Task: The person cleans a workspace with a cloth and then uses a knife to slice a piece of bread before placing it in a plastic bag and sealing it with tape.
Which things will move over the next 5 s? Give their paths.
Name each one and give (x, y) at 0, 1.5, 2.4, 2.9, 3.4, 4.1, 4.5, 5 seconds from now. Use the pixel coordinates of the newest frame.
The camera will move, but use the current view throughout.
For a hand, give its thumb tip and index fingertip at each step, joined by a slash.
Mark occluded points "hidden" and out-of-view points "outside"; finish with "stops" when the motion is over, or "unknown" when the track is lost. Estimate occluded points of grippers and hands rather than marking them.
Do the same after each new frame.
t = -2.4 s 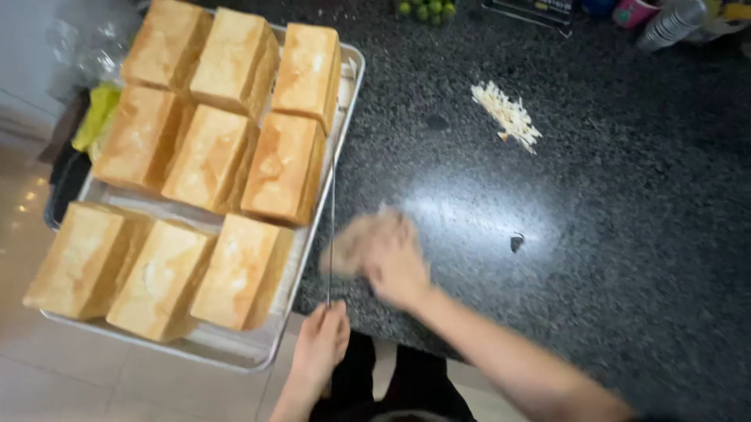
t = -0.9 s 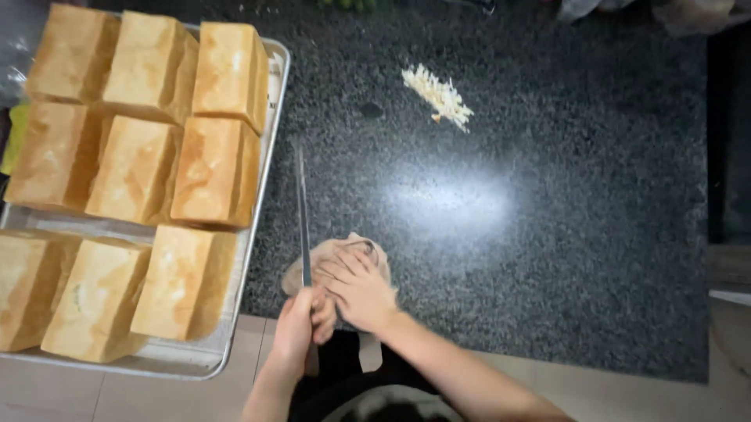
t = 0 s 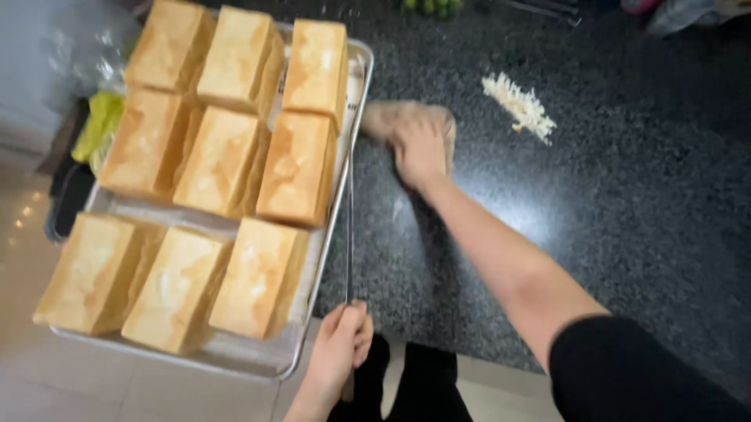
beige cleaning cloth: (411, 129) (484, 311) (704, 234) (537, 314) (419, 283) (691, 343) (429, 224) (559, 316)
long serrated bread knife: (350, 264) (569, 263) (696, 346) (478, 297) (384, 299) (405, 251) (364, 248) (406, 246)
left hand: (359, 310)/(356, 336) (516, 283)/(520, 332) (648, 358)/(626, 406) (455, 307)/(459, 358) (366, 319)/(377, 372) (388, 264)/(391, 308) (349, 272)/(358, 320) (386, 260)/(387, 307)
right hand: (395, 151)/(391, 140) (571, 318)/(561, 308) outside (596, 319)/(608, 298) (403, 302)/(392, 278) (704, 308)/(720, 296) (430, 226)/(419, 216) (580, 324)/(563, 302)

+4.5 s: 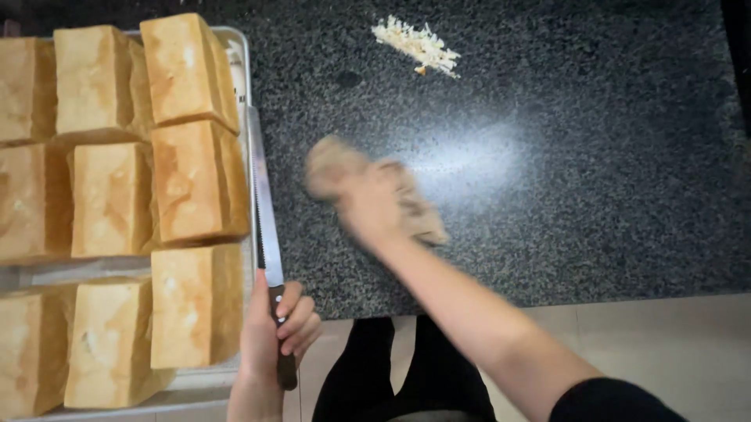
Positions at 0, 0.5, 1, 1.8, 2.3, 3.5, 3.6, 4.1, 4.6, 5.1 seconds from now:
beige cleaning cloth: (373, 190) (518, 243) (407, 282) (701, 60) (629, 33) stops
long serrated bread knife: (269, 244) (314, 229) (362, 238) (419, 220) (489, 234) (374, 213) (382, 211) (430, 241) (496, 226) (461, 227)
golden bread loaf: (196, 306) (196, 306) (196, 306) (196, 306) (196, 306) (147, 298) (148, 294) (145, 315) (388, 216) (385, 211)
left hand: (261, 273)/(280, 318) (298, 249)/(308, 296) (345, 257)/(356, 305) (407, 248)/(435, 262) (466, 233)/(496, 275) (179, 298)/(137, 290) (179, 297)/(90, 294) (187, 326)/(61, 315) (398, 243)/(367, 186) (417, 228)/(388, 171)
right hand: (348, 198)/(336, 190) (518, 250)/(500, 234) (376, 309)/(368, 295) outside (510, 202)/(474, 217) (359, 242)/(366, 223) (374, 250)/(379, 231) (445, 284)/(446, 268) (516, 290)/(518, 269) (500, 287)/(497, 265)

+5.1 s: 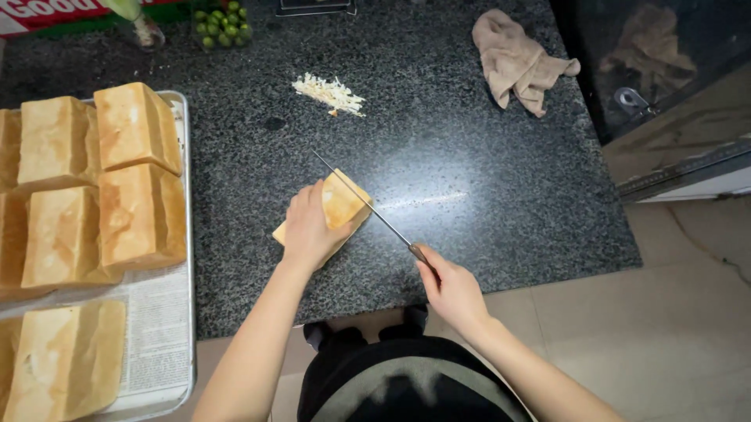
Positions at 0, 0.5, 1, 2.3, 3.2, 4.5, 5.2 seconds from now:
long serrated bread knife: (381, 218) (380, 221) (391, 232) (374, 216) (381, 228) (391, 247) (369, 214)
left hand: (351, 228)/(319, 181) (365, 212)/(326, 174) (362, 212)/(328, 174) (360, 216)/(328, 174) (358, 214)/(324, 173) (357, 214)/(324, 174) (348, 225)/(315, 183)
right hand: (420, 266)/(417, 248) (419, 270)/(416, 252) (421, 271)/(419, 254) (398, 252)/(397, 238) (409, 267)/(407, 251) (424, 289)/(422, 271) (409, 271)/(409, 249)

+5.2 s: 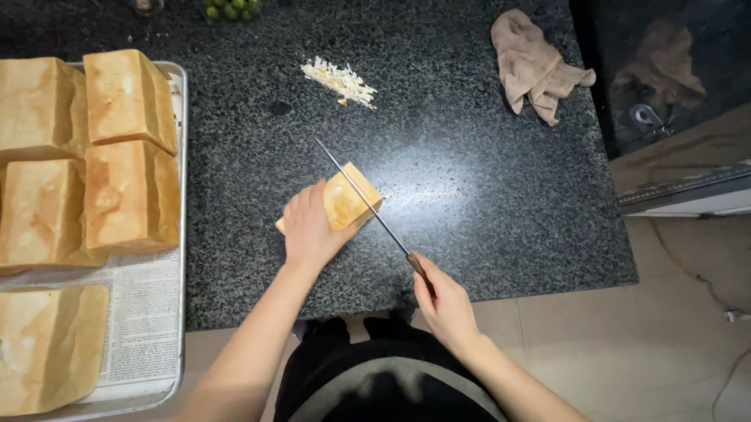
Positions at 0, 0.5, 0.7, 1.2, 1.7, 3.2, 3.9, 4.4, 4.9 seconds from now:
long serrated bread knife: (378, 218) (382, 230) (391, 240) (364, 209) (351, 193) (396, 241) (382, 231) (387, 240) (380, 236)
left hand: (354, 227)/(321, 180) (361, 218)/(326, 177) (359, 218)/(326, 177) (358, 218)/(325, 174) (359, 212)/(327, 173) (360, 214)/(330, 173) stops
right hand: (416, 279)/(417, 257) (423, 284)/(420, 263) (433, 294)/(431, 272) (399, 258)/(397, 239) (384, 236)/(381, 219) (435, 292)/(433, 272) (416, 271)/(414, 255) (430, 289)/(426, 267) (421, 286)/(413, 265)

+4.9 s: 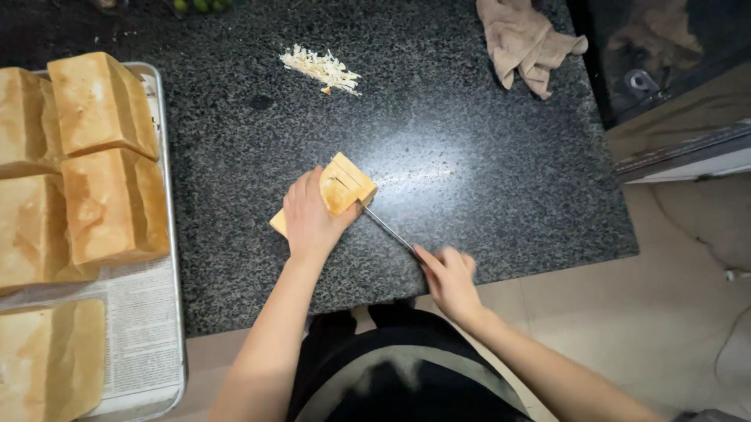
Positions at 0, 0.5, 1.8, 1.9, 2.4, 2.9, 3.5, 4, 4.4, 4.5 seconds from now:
long serrated bread knife: (379, 223) (356, 199) (362, 211) (368, 216) (383, 229) (343, 197) (336, 194) (370, 223) (364, 215) (387, 233)
right hand: (424, 270)/(415, 250) (398, 241)/(385, 223) (409, 266)/(400, 243) (414, 269)/(406, 247) (432, 280)/(422, 257) (390, 247)/(381, 226) (378, 235)/(368, 216) (411, 266)/(401, 244) (406, 259)/(397, 239) (432, 285)/(424, 263)

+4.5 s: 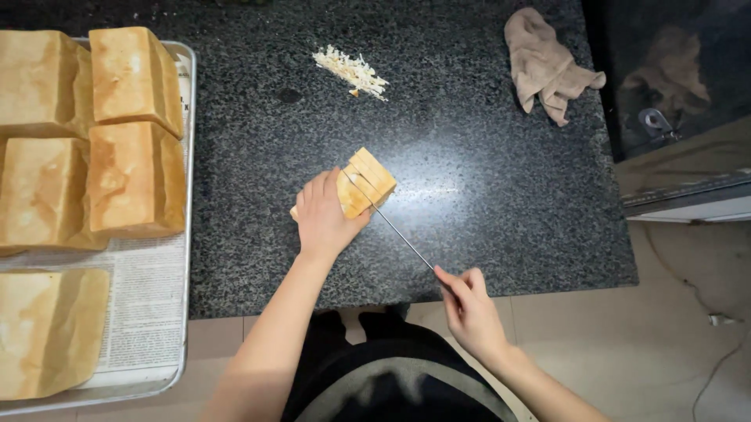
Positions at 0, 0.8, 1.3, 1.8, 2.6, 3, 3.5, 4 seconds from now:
long serrated bread knife: (402, 237) (371, 202) (391, 225) (399, 235) (363, 201) (393, 229) (364, 192) (378, 222)
right hand: (442, 293)/(436, 270) (403, 243)/(396, 224) (427, 273)/(421, 253) (439, 286)/(432, 264) (400, 243)/(389, 224) (433, 279)/(422, 259) (406, 247)/(398, 224) (420, 281)/(411, 258)

